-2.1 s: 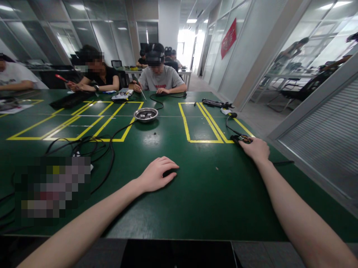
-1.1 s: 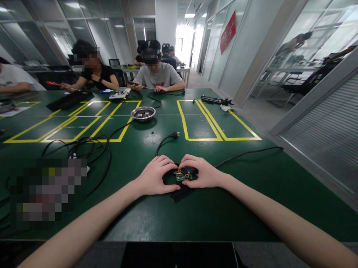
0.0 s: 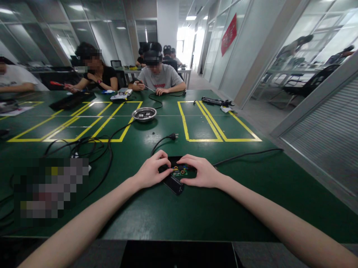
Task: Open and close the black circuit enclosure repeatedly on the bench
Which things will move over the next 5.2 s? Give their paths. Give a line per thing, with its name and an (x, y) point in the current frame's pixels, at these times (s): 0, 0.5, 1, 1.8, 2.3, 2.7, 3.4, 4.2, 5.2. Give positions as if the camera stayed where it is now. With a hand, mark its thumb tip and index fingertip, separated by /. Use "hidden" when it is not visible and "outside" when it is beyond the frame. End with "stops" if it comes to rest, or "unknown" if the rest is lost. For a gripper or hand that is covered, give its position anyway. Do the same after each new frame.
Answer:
left hand: (171, 169)/(169, 170) (170, 167)/(169, 171) (171, 165)/(171, 168) (170, 163)/(172, 162) (169, 165)/(171, 166) (165, 160)/(157, 171) (166, 165)/(155, 176) (166, 165)/(155, 175) (168, 166)/(162, 175)
right hand: (182, 179)/(176, 166) (181, 179)/(175, 163) (181, 174)/(175, 162) (181, 174)/(174, 159) (188, 161)/(194, 166) (194, 159)/(199, 167) (192, 166)/(199, 173) (191, 166)/(197, 173) (189, 168)/(198, 175)

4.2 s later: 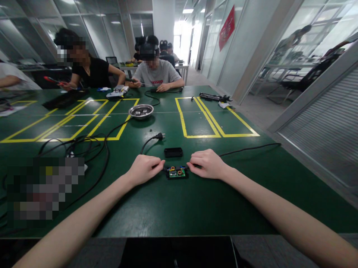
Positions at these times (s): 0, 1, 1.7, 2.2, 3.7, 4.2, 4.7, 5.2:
black enclosure lid: (173, 152) (173, 152) (173, 152) (173, 152) (174, 162) stops
left hand: (164, 162)/(153, 173) (166, 163)/(160, 172) (164, 159)/(159, 167) (164, 158)/(161, 165) (172, 174)/(170, 162) (171, 174)/(168, 164) (173, 174)/(171, 163) (173, 170)/(170, 164)
right hand: (189, 162)/(195, 169) (187, 164)/(196, 172) (184, 154)/(188, 157) (183, 153)/(186, 156) (184, 166)/(183, 162) (187, 170)/(188, 166) (184, 170)/(181, 163) (183, 171)/(175, 161)

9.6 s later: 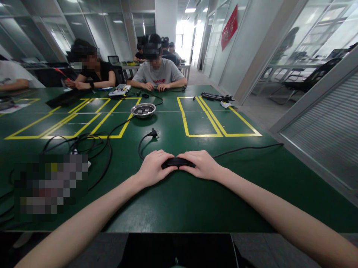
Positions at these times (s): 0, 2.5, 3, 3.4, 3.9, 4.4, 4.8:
green circuit board with power cord: hidden hidden (241, 134) (245, 132) (250, 130) (228, 135) (180, 173)
black enclosure base: (178, 165) hidden (240, 136) (241, 134) (241, 136) (222, 135) (178, 178)
left hand: (177, 168)/(174, 161) (173, 167)/(177, 160) (173, 168)/(178, 162) (173, 168)/(178, 162) (174, 168)/(177, 165) (174, 168)/(177, 166) (179, 176)/(179, 166)

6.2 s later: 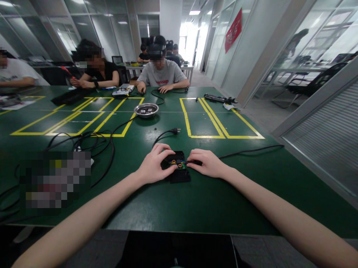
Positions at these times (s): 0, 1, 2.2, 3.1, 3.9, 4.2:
left hand: (174, 166)/(175, 157) (168, 165)/(166, 166) (166, 159)/(155, 168) (165, 158)/(157, 169) stops
right hand: (186, 164)/(187, 166) (184, 171)/(180, 159) (191, 160)/(194, 167) (189, 164)/(196, 172) (187, 163)/(186, 165) (187, 161)/(184, 161)

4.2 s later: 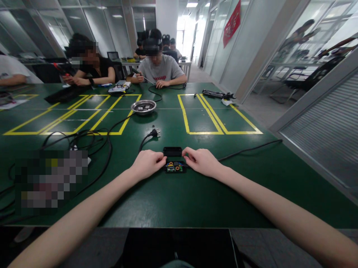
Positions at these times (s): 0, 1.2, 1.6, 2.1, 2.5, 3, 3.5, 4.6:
black enclosure lid: (172, 151) (175, 157) (174, 158) (176, 160) (177, 164) stops
left hand: (165, 157)/(158, 167) (171, 178)/(171, 157) (171, 178)/(174, 153) (171, 177)/(170, 161) (171, 176)/(170, 165) (171, 174)/(167, 164) (173, 172)/(171, 162) (177, 171)/(170, 166)
right hand: (185, 158)/(182, 158) (184, 159)/(179, 155) (183, 159)/(178, 156) (183, 164)/(182, 161) (186, 173)/(185, 167) (184, 175)/(177, 165) (185, 171)/(175, 161) (181, 171)/(180, 164)

